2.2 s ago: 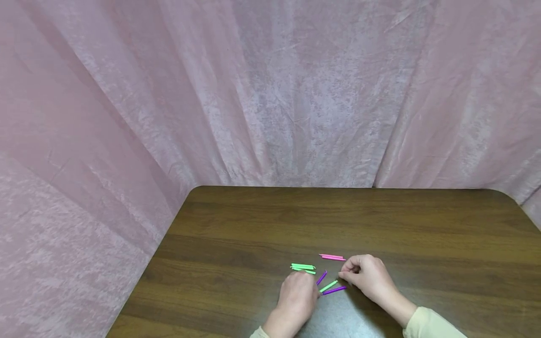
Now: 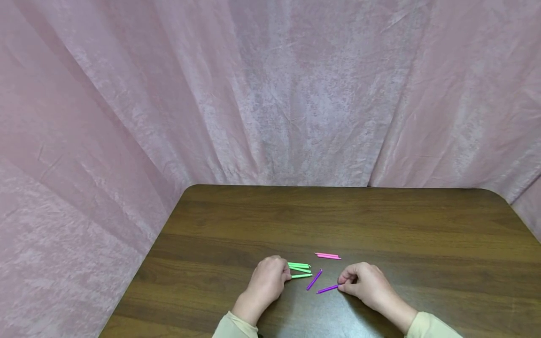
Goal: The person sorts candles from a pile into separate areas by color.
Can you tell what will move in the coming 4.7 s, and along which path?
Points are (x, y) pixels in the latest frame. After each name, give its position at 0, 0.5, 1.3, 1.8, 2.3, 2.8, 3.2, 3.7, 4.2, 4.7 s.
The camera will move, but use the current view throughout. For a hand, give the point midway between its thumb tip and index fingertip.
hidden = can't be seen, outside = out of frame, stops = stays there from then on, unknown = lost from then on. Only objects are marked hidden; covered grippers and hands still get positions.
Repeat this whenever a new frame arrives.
purple candle: (328, 289) (328, 288) (328, 290) (328, 290) (328, 288) (328, 290) (328, 288) (329, 287) (336, 283) (340, 280)
left hand: (285, 276) (281, 272) (281, 270) (280, 269) (289, 273) (300, 281) (304, 284) stops
right hand: (336, 285) (336, 287) (336, 287) (337, 288) (337, 287) (337, 289) (337, 289) (338, 288) (344, 285) (350, 281)

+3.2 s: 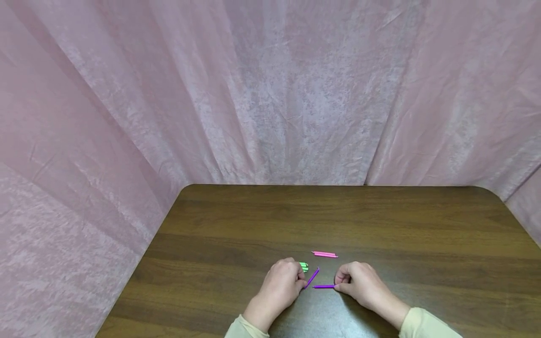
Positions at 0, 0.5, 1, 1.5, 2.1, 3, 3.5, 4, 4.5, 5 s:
purple candle: (325, 286) (326, 285) (333, 281) (337, 278) (345, 275) (352, 270) stops
right hand: (334, 287) (335, 286) (340, 283) (346, 279) (354, 276) (361, 270) stops

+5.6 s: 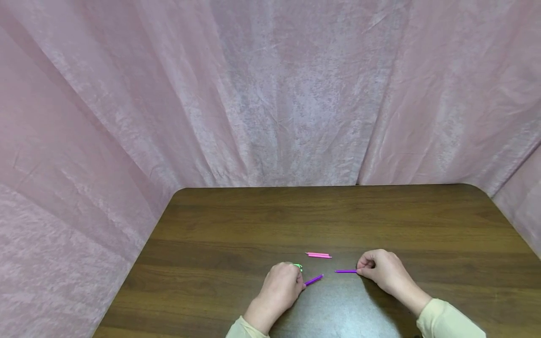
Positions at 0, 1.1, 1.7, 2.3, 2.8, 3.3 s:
purple candle: (314, 281) (323, 282) (330, 280) (336, 279) (344, 277) (348, 276)
left hand: (297, 285) (305, 285) (312, 283) (317, 279) (325, 276) (328, 274)
right hand: (355, 271) (355, 273) (355, 281) (353, 289) (353, 294) (353, 293)

